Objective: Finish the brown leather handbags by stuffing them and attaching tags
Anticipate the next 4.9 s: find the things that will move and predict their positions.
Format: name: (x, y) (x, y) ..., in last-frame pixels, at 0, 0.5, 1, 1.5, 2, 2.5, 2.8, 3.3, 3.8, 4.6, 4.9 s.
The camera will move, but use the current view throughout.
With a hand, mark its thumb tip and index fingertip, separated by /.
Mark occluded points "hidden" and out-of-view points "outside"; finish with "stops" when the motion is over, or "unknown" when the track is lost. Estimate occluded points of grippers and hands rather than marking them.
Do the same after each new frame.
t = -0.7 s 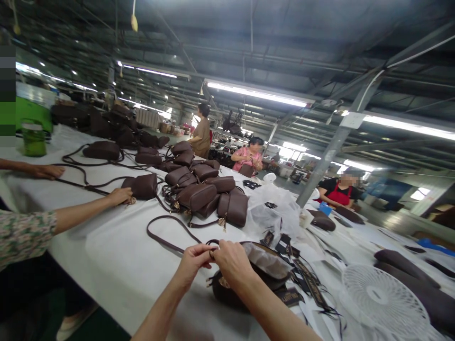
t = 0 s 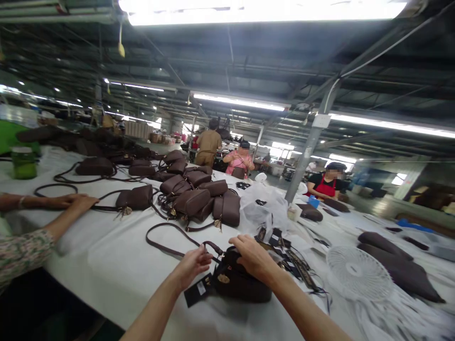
brown leather handbag: (240, 279) (256, 285) (263, 289) (233, 274) (239, 277) (228, 265) (226, 264) (227, 267) (217, 270) (223, 266) (224, 267)
black hang tag: (196, 292) (209, 298) (222, 314) (187, 289) (198, 292) hidden hidden hidden hidden hidden hidden
left hand: (206, 244)/(209, 252) (242, 241)/(253, 241) unknown
right hand: (241, 259)/(229, 245) (258, 254)/(240, 228) (312, 206)/(305, 195) (363, 296)/(379, 311) (243, 220)/(240, 221) (266, 256)/(252, 247) (243, 214)/(239, 206) (221, 196)/(222, 192) (222, 250)/(215, 248) (243, 215)/(242, 217) (241, 214)/(237, 218)

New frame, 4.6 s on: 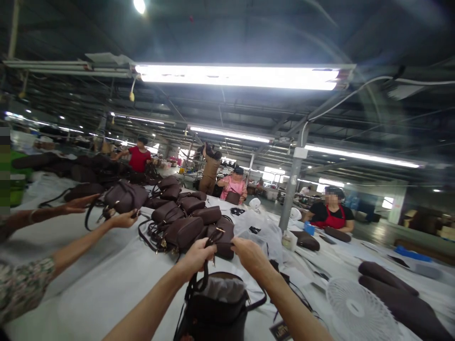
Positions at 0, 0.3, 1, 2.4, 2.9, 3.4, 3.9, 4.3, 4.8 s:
brown leather handbag: (215, 308) (216, 309) (214, 309) (224, 308) (229, 309) (218, 315) (207, 316) (219, 300) (209, 322)
white paper strip: hidden hidden hidden outside outside (265, 311) (231, 314) (223, 287) (214, 259)
black hang tag: hidden hidden outside (194, 340) outside outside hidden hidden hidden
left hand: (221, 249)/(213, 252) (227, 245)/(219, 253) (201, 230)/(198, 239) (221, 269)/(208, 267) (223, 264)/(207, 272) (222, 270)/(220, 268) (214, 281)/(221, 242) (217, 279)/(211, 239) (222, 275)/(223, 254)
right hand: (236, 246)/(235, 248) (233, 246)/(229, 250) (246, 264)/(248, 274) outside outside (270, 318)/(274, 336) (219, 273)/(223, 282) (225, 255)/(229, 270) (224, 255)/(222, 274)

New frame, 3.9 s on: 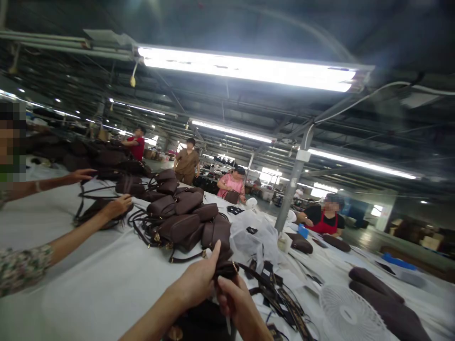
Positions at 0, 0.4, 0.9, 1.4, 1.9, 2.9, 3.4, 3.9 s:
brown leather handbag: (203, 320) (216, 305) (204, 328) (201, 319) (220, 300) (216, 337) (215, 337) (213, 332)
white paper strip: (228, 320) (220, 290) (212, 260) (211, 264) (222, 272) (223, 285) (220, 286) (218, 277)
left hand: (210, 283)/(220, 242) (214, 281)/(209, 238) (220, 278)/(221, 255) (216, 255)/(218, 265) (219, 268)/(222, 275) (216, 276)/(220, 280) (214, 276)/(216, 283) (212, 273)/(213, 272)
right hand: (217, 275)/(220, 284) (225, 257)/(227, 272) (224, 257)/(220, 276) (212, 276)/(214, 276) unknown

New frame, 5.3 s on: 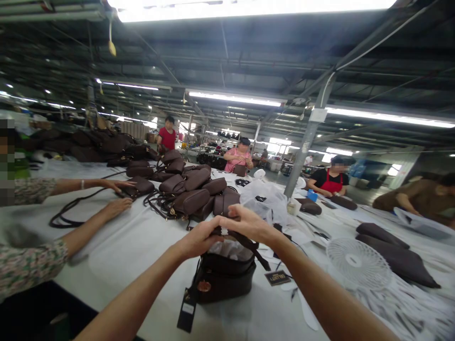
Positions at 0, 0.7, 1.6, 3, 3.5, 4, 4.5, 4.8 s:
brown leather handbag: (224, 272) (229, 273) (222, 267) (226, 276) (235, 277) (241, 281) (244, 280) (246, 286)
white paper strip: (224, 230) (239, 246) (235, 242) (228, 255) hidden hidden hidden hidden
black hang tag: (187, 313) (195, 297) stops
left hand: (222, 240)/(231, 229) (229, 279)/(228, 267) (260, 287)/(250, 279) unknown
right hand: (223, 224)/(228, 219) (254, 256)/(248, 255) (248, 258)/(238, 257) (242, 275)/(232, 276) unknown

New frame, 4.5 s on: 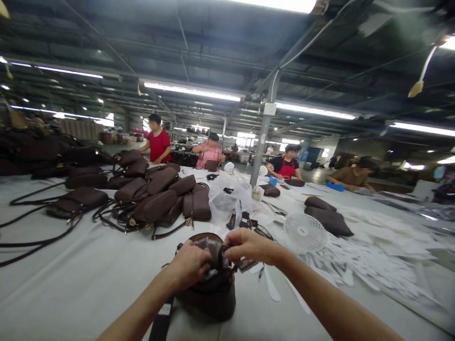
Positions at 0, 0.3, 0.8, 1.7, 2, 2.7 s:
brown leather handbag: (208, 284) (210, 291) (212, 285) (218, 283) (225, 282) (234, 282)
black hang tag: (163, 317) (163, 317) (166, 312) (173, 303) (179, 297) (187, 293)
left hand: (208, 263)/(210, 266) (208, 265)/(211, 265) (203, 249)/(210, 246) (213, 242)/(211, 249) (214, 248)/(209, 248) (219, 256)/(215, 257)
right hand: (228, 263)/(226, 262) (214, 254)/(208, 254) (235, 259)/(232, 258) (240, 252)/(236, 247) (247, 261)/(239, 254) (251, 272)/(246, 260)

